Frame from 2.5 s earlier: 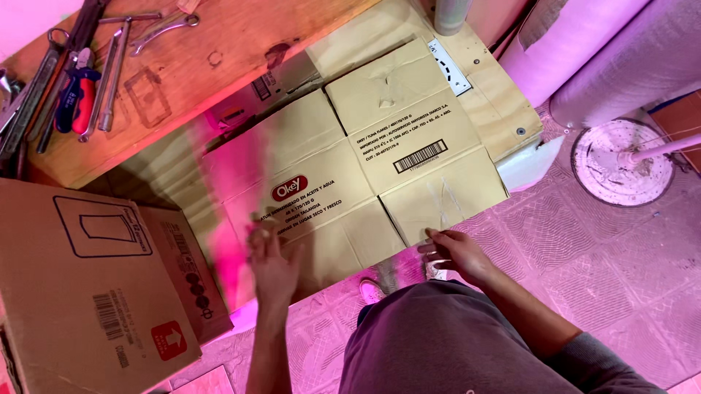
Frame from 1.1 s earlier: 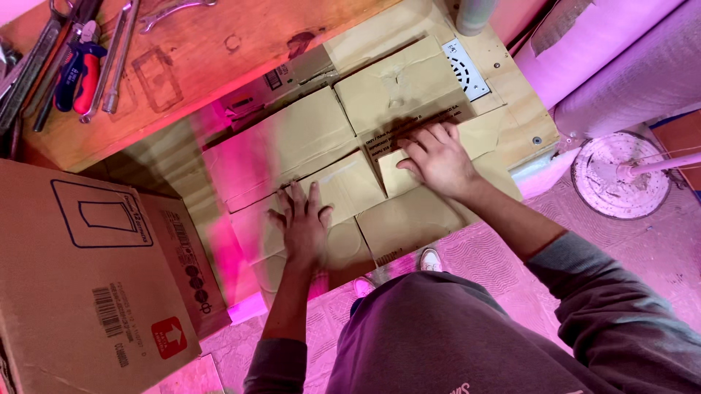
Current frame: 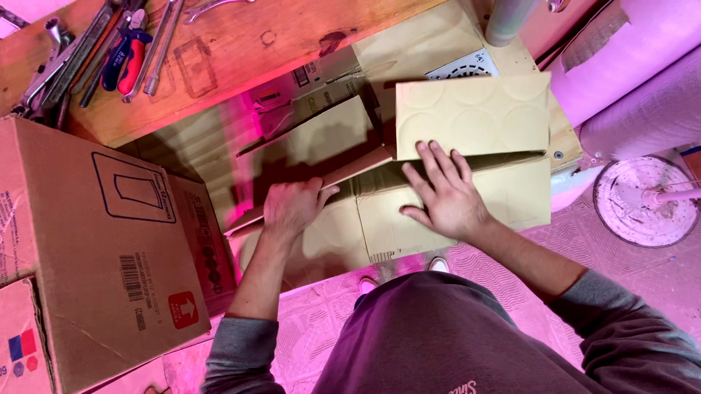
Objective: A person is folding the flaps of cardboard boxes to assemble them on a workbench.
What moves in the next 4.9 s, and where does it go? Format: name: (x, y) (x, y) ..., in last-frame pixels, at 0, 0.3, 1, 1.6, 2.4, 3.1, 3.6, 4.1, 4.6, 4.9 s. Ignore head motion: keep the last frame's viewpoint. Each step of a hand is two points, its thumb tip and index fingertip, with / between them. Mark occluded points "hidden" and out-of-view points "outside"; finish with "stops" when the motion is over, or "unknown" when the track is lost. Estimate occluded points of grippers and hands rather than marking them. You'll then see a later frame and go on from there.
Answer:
Okey cardboard box: (383, 181) (383, 166) (389, 184) (390, 189) (373, 205) (383, 213) (378, 185) (376, 181) (378, 185) (383, 181)
left hand: (336, 191)/(314, 192) (339, 173)/(313, 174) (365, 127)/(345, 126) (370, 148)/(375, 112) (325, 286)/(321, 270) (319, 329)/(334, 294) (332, 281)/(329, 290) (326, 280)/(294, 284) (320, 283)/(277, 309) (339, 280)/(346, 288)
right hand: (399, 210)/(404, 164) (393, 201)/(404, 180) (374, 274)/(395, 270) (391, 235)/(393, 178) (403, 123)/(403, 93) (422, 87)/(408, 91) (418, 87)/(404, 91) stops

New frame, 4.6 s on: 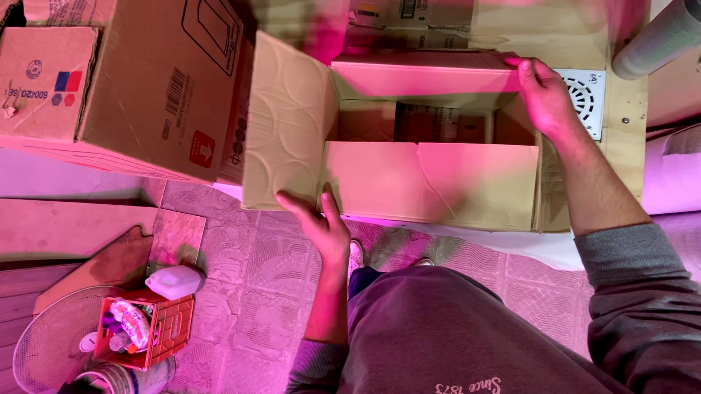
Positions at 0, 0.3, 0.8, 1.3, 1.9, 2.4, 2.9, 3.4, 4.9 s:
Okey cardboard box: (427, 137) (434, 137) (436, 133) (434, 126) (437, 146) (438, 144) (457, 160) (483, 182) (452, 179)
left hand: (326, 197)/(280, 196) (344, 203)/(346, 214) (347, 197)/(338, 218) (342, 198)/(351, 176) (362, 201)/(357, 165) (369, 200)/(362, 164) (463, 157)/(459, 141) (570, 215)/(673, 220) (511, 130)/(551, 157)
right hand: (524, 59)/(506, 63) (521, 58)/(508, 61) (524, 64)/(512, 57) (539, 76)/(565, 48) (589, 73)/(533, 95) (415, 195)/(436, 135) (390, 241)/(412, 171) (394, 243)/(414, 170) (444, 206)/(451, 207)

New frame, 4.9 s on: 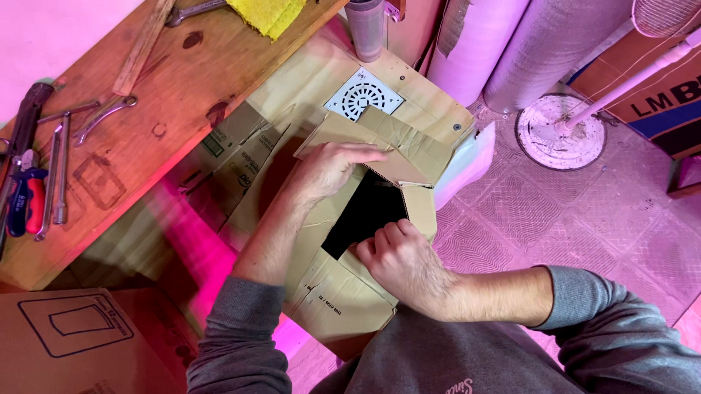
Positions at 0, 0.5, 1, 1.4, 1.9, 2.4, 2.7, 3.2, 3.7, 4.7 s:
Okey cardboard box: (356, 230) (339, 231) (332, 235) (334, 239) (325, 256) (277, 217) (275, 227) (296, 224) (343, 223) (313, 247)
left hand: (351, 166)/(387, 159) (348, 197)/(363, 190) (333, 257)/(314, 229) (291, 295)/(238, 300) (298, 341)/(224, 344) (305, 343)/(231, 337) (182, 344)/(164, 327) (296, 351)/(256, 337) (338, 372)/(324, 368) (244, 309)/(243, 289)
right hand: (372, 250)/(376, 246) (345, 251)/(361, 226) (345, 249)/(321, 206) (348, 191)/(340, 137) (408, 194)/(391, 154) (408, 214)/(389, 170) (368, 151)/(365, 126) (416, 236)/(397, 174) (438, 249)/(441, 228) (362, 267)/(359, 254)

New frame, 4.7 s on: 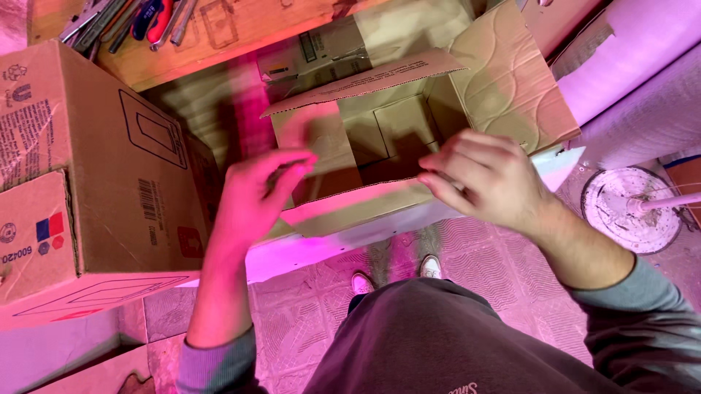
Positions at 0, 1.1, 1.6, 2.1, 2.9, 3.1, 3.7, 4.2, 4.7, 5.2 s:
Okey cardboard box: (394, 142) (378, 137) (360, 128) (376, 124) (377, 122) (376, 124) (381, 131) (389, 134) (408, 145) (407, 151)
left hand: (307, 170)/(314, 153) (328, 198)/(304, 199) (267, 241)/(219, 223) (311, 221)/(271, 205) (338, 232)/(314, 194) (338, 224)/(312, 194) (350, 219)/(321, 188) (460, 131)/(474, 85) (491, 104)/(498, 83) (457, 83)/(490, 91)
right hand: (430, 177)/(429, 170) (365, 54)/(363, 51) (361, 45)/(371, 48) (363, 40)/(381, 39) (359, 36)/(366, 32) (369, 54)/(375, 58) (369, 175)/(370, 127) (369, 184)/(378, 153) (375, 182)/(390, 129) (382, 176)/(411, 152)

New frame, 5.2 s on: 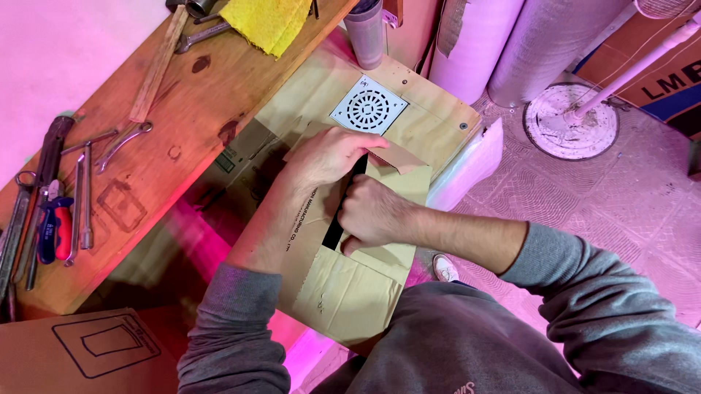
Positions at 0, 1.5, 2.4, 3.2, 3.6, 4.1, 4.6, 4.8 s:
Okey cardboard box: (348, 230) (343, 228) (325, 222) (445, 146) (449, 109) (448, 97) (438, 79) (438, 104)
left hand: (356, 150)/(387, 143) (326, 283)/(297, 256) (235, 316)/(248, 291) (373, 242)/(349, 207) (366, 155)/(334, 129) (354, 109)/(331, 109) (367, 103)/(333, 93) (368, 142)/(343, 123)
right hand: (340, 260)/(355, 220) (370, 209)/(344, 174) (417, 140)/(396, 140) (559, 184)/(558, 155) (477, 210)/(509, 190) (472, 198)/(512, 170) (449, 189)/(481, 152) (457, 200)/(472, 175)

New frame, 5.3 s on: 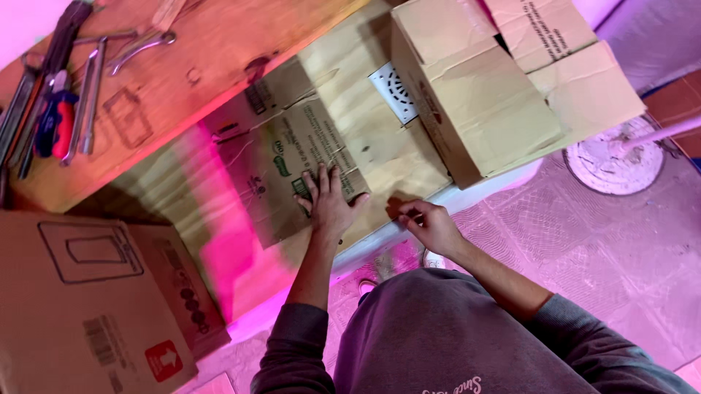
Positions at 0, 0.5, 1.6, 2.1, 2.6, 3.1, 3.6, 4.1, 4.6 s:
small cardboard box with green print: (285, 153) (278, 160) (298, 209) (302, 213) (305, 203) (305, 184) (314, 163) (315, 172) (305, 191)
left hand: (363, 198)/(335, 168) (335, 204)/(315, 189) (293, 267)/(291, 254) (289, 233)/(277, 212) (307, 232)/(272, 205) (277, 191)/(259, 198) (287, 151)/(267, 153) (282, 165)/(258, 158) (269, 175)/(258, 171)
right hand: (401, 219)/(400, 210) (342, 222)/(333, 207) (385, 226)/(377, 201) (351, 194)/(360, 154) (347, 196)/(351, 161) (318, 211)/(325, 192) (316, 220)/(326, 213) (307, 206)/(317, 188) (296, 229)/(297, 189)

